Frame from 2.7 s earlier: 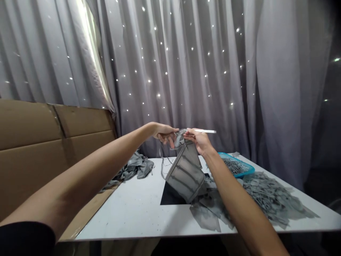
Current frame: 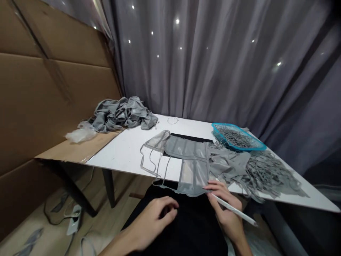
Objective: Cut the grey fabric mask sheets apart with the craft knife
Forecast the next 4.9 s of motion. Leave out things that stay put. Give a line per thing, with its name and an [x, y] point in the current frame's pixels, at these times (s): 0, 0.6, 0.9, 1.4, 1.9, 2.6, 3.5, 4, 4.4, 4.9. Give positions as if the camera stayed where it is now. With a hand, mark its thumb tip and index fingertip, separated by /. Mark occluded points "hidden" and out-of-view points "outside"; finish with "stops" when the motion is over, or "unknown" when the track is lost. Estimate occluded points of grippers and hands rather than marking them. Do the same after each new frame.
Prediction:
white craft knife: [232, 209] outside outside [242, 246] [225, 225] [205, 201] [203, 201] [192, 207] [192, 205] [197, 188]
grey fabric mask sheet: [178, 158] [181, 157] [181, 155] [179, 156] [178, 157] [177, 156] [175, 156] [175, 154] [175, 154] [171, 152]
left hand: [176, 210]/[178, 211] [183, 194]/[185, 204] [185, 195]/[187, 197] [184, 190]/[182, 196] [185, 188]/[185, 197] [182, 190]/[185, 199] [178, 191]/[181, 200] [176, 192]/[176, 201] [177, 187]/[179, 195] [174, 179]/[175, 189]
right hand: [210, 193]/[207, 199] outside [240, 247]/[237, 253] [215, 234]/[215, 245] unknown

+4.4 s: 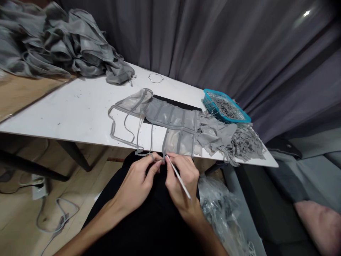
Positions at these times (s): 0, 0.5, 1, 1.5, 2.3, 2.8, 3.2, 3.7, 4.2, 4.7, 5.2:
white craft knife: [179, 178] [187, 163] [217, 126] [211, 77] [272, 115] [217, 134] [175, 167] [185, 177] [186, 184] [186, 178] [187, 178]
grey fabric mask sheet: [160, 122] [155, 119] [148, 116] [149, 116] [143, 125] stops
grey fabric offcut panel: hidden hidden [192, 133] [188, 119] [214, 126] [195, 129] hidden hidden hidden hidden hidden
left hand: [162, 160]/[163, 168] [158, 153]/[159, 163] [152, 154]/[155, 164] [143, 150]/[144, 161] [140, 157]/[144, 163] [143, 158]/[146, 165] [148, 158]/[149, 159] [155, 164]/[154, 159] [155, 157]/[157, 161] [152, 169]/[150, 177] [151, 168]/[141, 172]
right hand: [172, 159]/[163, 163] [180, 144]/[171, 145] [209, 116]/[206, 118] [215, 81]/[212, 79] [241, 110]/[243, 115] [200, 127]/[199, 133] [159, 158]/[155, 163] [165, 164]/[161, 171] [164, 171]/[162, 179] [167, 164]/[164, 171] [166, 166]/[165, 173]

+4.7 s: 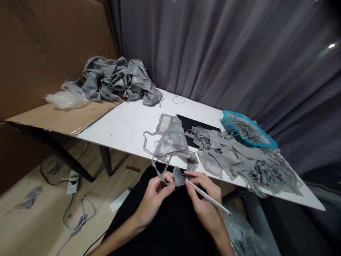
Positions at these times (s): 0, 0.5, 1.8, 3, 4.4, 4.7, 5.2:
white craft knife: [208, 198] [209, 198] [204, 196] [195, 209] [262, 113] [247, 122] [236, 161]
grey fabric mask sheet: [172, 144] [172, 143] [171, 145] [172, 146] [162, 147] stops
thin grey fabric strip: hidden hidden hidden hidden [248, 122] [217, 120] hidden
left hand: [176, 183]/[173, 190] [175, 181]/[165, 184] [177, 180]/[175, 174] [180, 182]/[176, 181] [161, 184]/[157, 182] [162, 186]/[160, 187] [149, 180]/[149, 184]
right hand: [189, 181]/[187, 187] [189, 182]/[188, 189] [182, 180]/[180, 187] [184, 186]/[176, 184] [257, 114]/[255, 113] [235, 121]/[236, 127] [208, 160]/[211, 165]

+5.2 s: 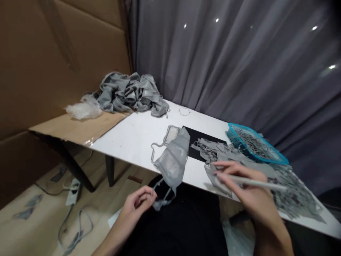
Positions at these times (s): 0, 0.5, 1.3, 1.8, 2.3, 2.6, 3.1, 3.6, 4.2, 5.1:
white craft knife: [251, 183] [197, 216] [199, 202] [198, 208] [197, 218] [197, 217] [190, 225] [206, 220] [206, 211] [184, 225]
grey fabric mask sheet: [173, 161] [177, 159] [181, 160] [179, 160] [179, 159] [179, 160] [179, 160] [182, 160] [180, 160] [178, 163]
left hand: [158, 197]/[157, 201] [161, 196]/[160, 197] [169, 203]/[169, 207] [166, 208]/[168, 210] [166, 206]/[166, 205] [169, 204]/[166, 198] [169, 204]/[167, 207] [173, 204]/[170, 212] [175, 202]/[172, 207] [161, 209]/[168, 205]
right hand: [221, 179]/[224, 185] [176, 205]/[172, 210] [176, 197]/[174, 204] [171, 200]/[173, 210] [175, 198]/[172, 205] [173, 199]/[172, 207] [178, 200]/[170, 206] [178, 202]/[176, 213] [182, 201]/[181, 208] [184, 204]/[172, 202]

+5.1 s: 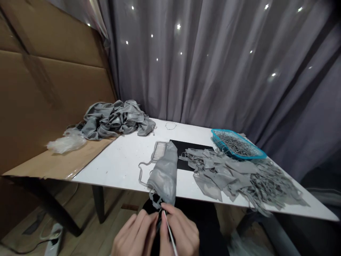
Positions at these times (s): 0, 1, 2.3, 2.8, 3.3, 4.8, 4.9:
white craft knife: [171, 236] [195, 220] [184, 243] [218, 156] [231, 138] [202, 176] [204, 177]
grey fabric mask sheet: [164, 175] [163, 172] [165, 173] [166, 164] [165, 160] [162, 161] [162, 160]
left hand: [150, 226]/[158, 221] [167, 207]/[165, 216] [161, 208]/[159, 221] unknown
right hand: [171, 215]/[158, 216] [171, 205]/[169, 217] [170, 214]/[161, 217] [205, 147]/[201, 149] [216, 132]/[220, 132] [187, 174]/[191, 181] [189, 173]/[193, 181]

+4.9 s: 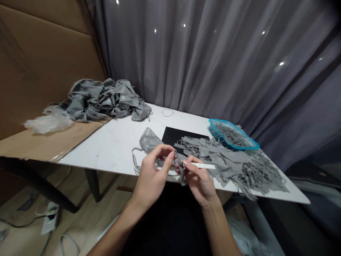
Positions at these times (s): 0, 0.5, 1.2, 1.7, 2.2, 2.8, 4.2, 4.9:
white craft knife: [200, 166] [210, 166] [218, 195] [207, 188] [205, 186] [207, 189] [205, 208] [211, 201]
grey fabric mask sheet: [156, 148] [158, 148] [161, 150] [164, 149] [167, 152] [167, 153] [167, 155] [165, 155]
left hand: [176, 153]/[176, 153] [184, 159]/[186, 165] [184, 159]/[181, 168] [183, 165]/[188, 164] [180, 169]/[185, 166] [178, 173]/[186, 168] [185, 181]/[185, 188] [183, 176]/[183, 183]
right hand: [184, 162]/[188, 169] [188, 162]/[190, 168] [192, 172]/[191, 179] [191, 171]/[189, 176] [191, 171]/[191, 177] [190, 173]/[190, 181] [191, 179]/[189, 178] [187, 178]/[186, 186]

